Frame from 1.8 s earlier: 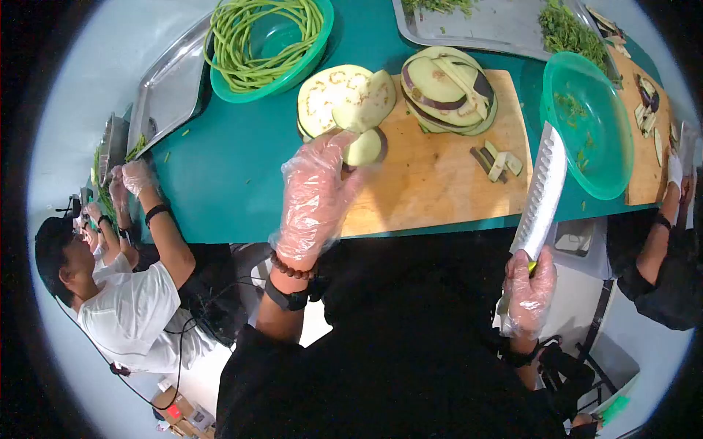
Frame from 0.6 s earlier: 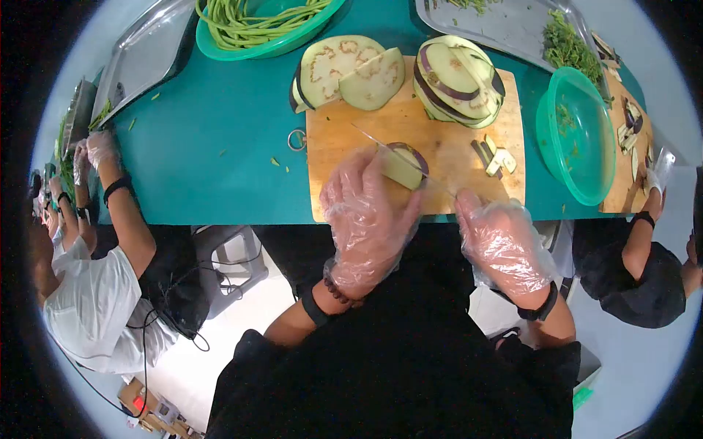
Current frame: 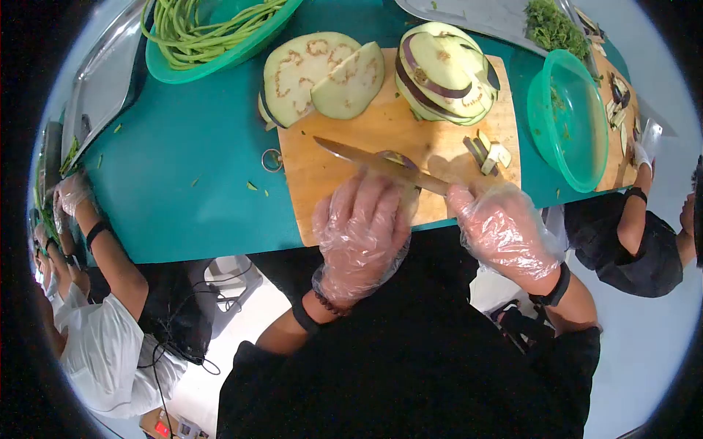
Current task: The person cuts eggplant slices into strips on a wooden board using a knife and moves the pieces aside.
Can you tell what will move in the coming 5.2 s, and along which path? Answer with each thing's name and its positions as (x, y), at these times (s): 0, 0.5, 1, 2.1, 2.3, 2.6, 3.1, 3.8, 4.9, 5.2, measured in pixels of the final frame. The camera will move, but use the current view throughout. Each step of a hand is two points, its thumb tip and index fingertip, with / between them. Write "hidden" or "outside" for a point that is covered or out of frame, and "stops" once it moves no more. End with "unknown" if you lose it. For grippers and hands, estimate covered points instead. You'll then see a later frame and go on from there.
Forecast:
kitchen knife with green handle: (390, 168) (385, 172) (394, 167) (371, 168) (363, 165) (382, 162) (384, 180) (399, 186) (383, 184) (389, 188)
small round eggplant slice: (393, 176) (392, 178) (394, 175) (390, 180) (389, 181) (388, 183) stops
left hand: (395, 207)/(394, 187) (395, 210)/(395, 192) (395, 213)/(396, 188) (392, 226)/(398, 195) (392, 226)/(399, 194) (388, 229)/(399, 199) (385, 230)/(399, 198) (387, 233)/(397, 196) (380, 237)/(397, 204) (383, 238)/(394, 202)
right hand: (469, 207)/(464, 196) (463, 209)/(457, 197) (468, 204)/(463, 189) (448, 204)/(445, 191) (443, 198)/(435, 178) (443, 206)/(457, 194) (462, 220)/(456, 202) (475, 219)/(456, 177) (449, 219)/(459, 199) (450, 218)/(460, 199)

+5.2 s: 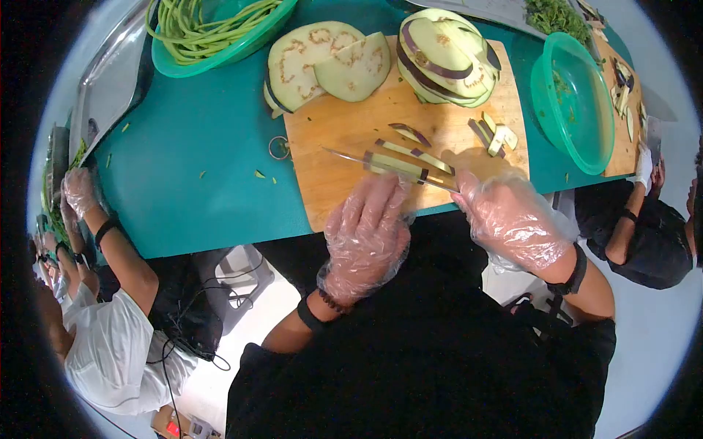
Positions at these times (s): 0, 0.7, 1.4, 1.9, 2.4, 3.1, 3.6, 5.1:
kitchen knife with green handle: (395, 171) (378, 141) (383, 171) (371, 170) (407, 136) (433, 144) (442, 153) (422, 189)
small round eggplant slice: (393, 170) (394, 172) (395, 173) (396, 173) (424, 153) (440, 147) (451, 147) (441, 145)
left hand: (391, 223)/(401, 184) (393, 223)/(403, 186) (385, 223)/(389, 187) (387, 226)/(394, 186) (386, 225)/(393, 187) (414, 224)/(434, 175) (413, 221)/(434, 177) (367, 232)/(387, 209)
right hand: (458, 200)/(467, 180) (441, 182)/(455, 173) (446, 197)/(453, 181) (446, 199)/(442, 190) (460, 177)/(468, 175) (484, 186)/(493, 180) (486, 199)/(497, 196) (483, 219)/(487, 216)

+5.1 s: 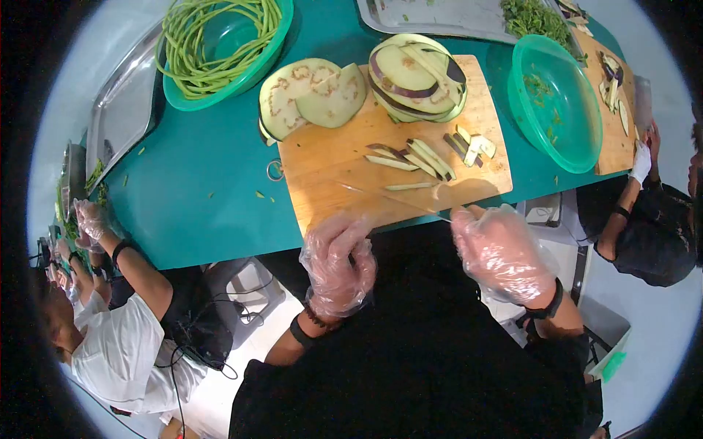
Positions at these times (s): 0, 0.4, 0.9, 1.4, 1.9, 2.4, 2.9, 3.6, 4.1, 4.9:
kitchen knife with green handle: (402, 202) (434, 159) (454, 215) (405, 253) (468, 147) (476, 161) (431, 169) (380, 190) (367, 196) (368, 197)
small round eggplant slice: (417, 160) (435, 147) stops
half-round eggplant slice: (333, 98) (333, 98) (333, 98) (333, 98) (333, 98) (329, 132) (343, 180) (371, 203) stops
left hand: (354, 243)/(365, 221) (359, 254)/(367, 230) (323, 250)/(328, 237) (326, 245)/(328, 233) (304, 143)/(278, 112) (345, 176)/(329, 159) (343, 213)/(314, 136) (366, 239)/(365, 214) stops
right hand: (462, 227)/(467, 223) (477, 202)/(483, 200) (531, 248)/(538, 236) (550, 267)/(559, 253) (516, 213)/(522, 205) (497, 222)/(498, 223) (458, 237)/(462, 219) (438, 244)/(430, 222) (435, 253)/(422, 218) (427, 250)/(427, 232)

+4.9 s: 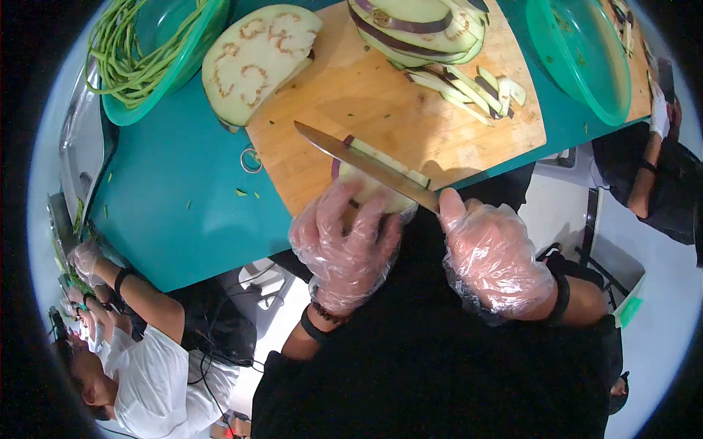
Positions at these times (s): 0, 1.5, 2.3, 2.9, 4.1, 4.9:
kitchen knife with green handle: (373, 168) (375, 177) (384, 165) (390, 180) (402, 187) (414, 126)
right hand: (454, 224)/(453, 203) (453, 225)/(457, 224) (452, 209)/(459, 194) (473, 230)/(472, 217) (483, 228)/(481, 209) (484, 174)/(493, 157)

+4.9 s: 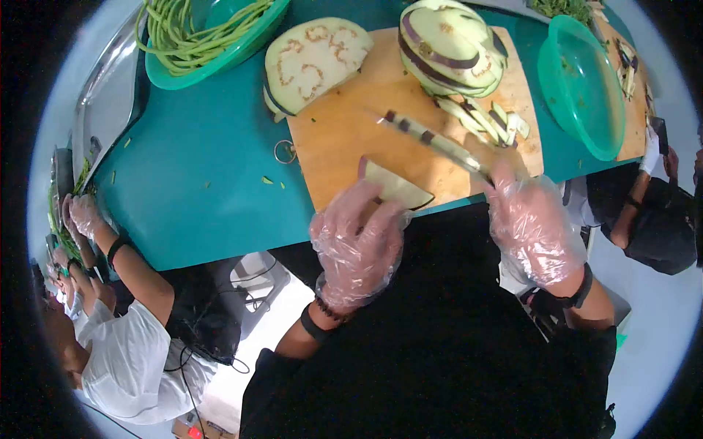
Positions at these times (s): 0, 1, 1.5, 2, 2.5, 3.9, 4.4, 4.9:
kitchen knife with green handle: (435, 145) (496, 153) (389, 185) (392, 191) (402, 197) (389, 192) (392, 197) (383, 194)
left hand: (390, 216)/(395, 204) (380, 202)/(362, 167) (384, 221)/(381, 200) (387, 218)/(382, 201) (386, 216)/(383, 200) (379, 220)/(384, 205) (375, 218)/(384, 203) (376, 215)/(388, 204)
right hand: (490, 192)/(499, 178) (526, 215)/(528, 207) (462, 243)/(449, 197) (465, 242)/(453, 208) (472, 244)/(471, 235) (461, 239)/(460, 231) (463, 243)/(463, 233) (453, 235)/(454, 222)

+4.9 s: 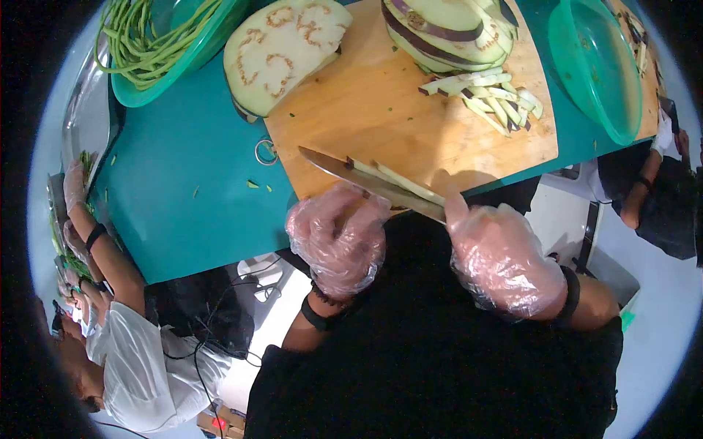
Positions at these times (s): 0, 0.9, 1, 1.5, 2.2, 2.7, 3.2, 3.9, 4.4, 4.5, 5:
kitchen knife with green handle: (379, 187) (455, 84) (504, 58) (435, 149) (478, 137) (464, 120) (488, 106) (451, 138) (406, 163) (389, 173) (372, 174)
half-round eggplant slice: (381, 192) (386, 187) (385, 187) (387, 194) (387, 194) (388, 194) (388, 193) (378, 192) (384, 179) (384, 177) (387, 171)
left hand: (373, 212)/(384, 202) (365, 220)/(380, 198) (364, 220)/(377, 200) (387, 216)/(378, 200) (481, 229)/(476, 178) (376, 212)/(345, 168) (385, 210)/(361, 169) (383, 220)/(348, 158) (395, 210)/(384, 195) (390, 214)/(389, 203) (384, 222)/(401, 199)
right hand: (458, 230)/(460, 216) (515, 158)/(525, 148) (526, 152)/(537, 141) (512, 196)/(518, 168) (539, 182)/(552, 153) (520, 175)/(522, 167) (522, 188)/(523, 181) (487, 216)/(492, 197) (484, 199)/(480, 179) (482, 206)/(472, 188) (476, 209)/(454, 185)

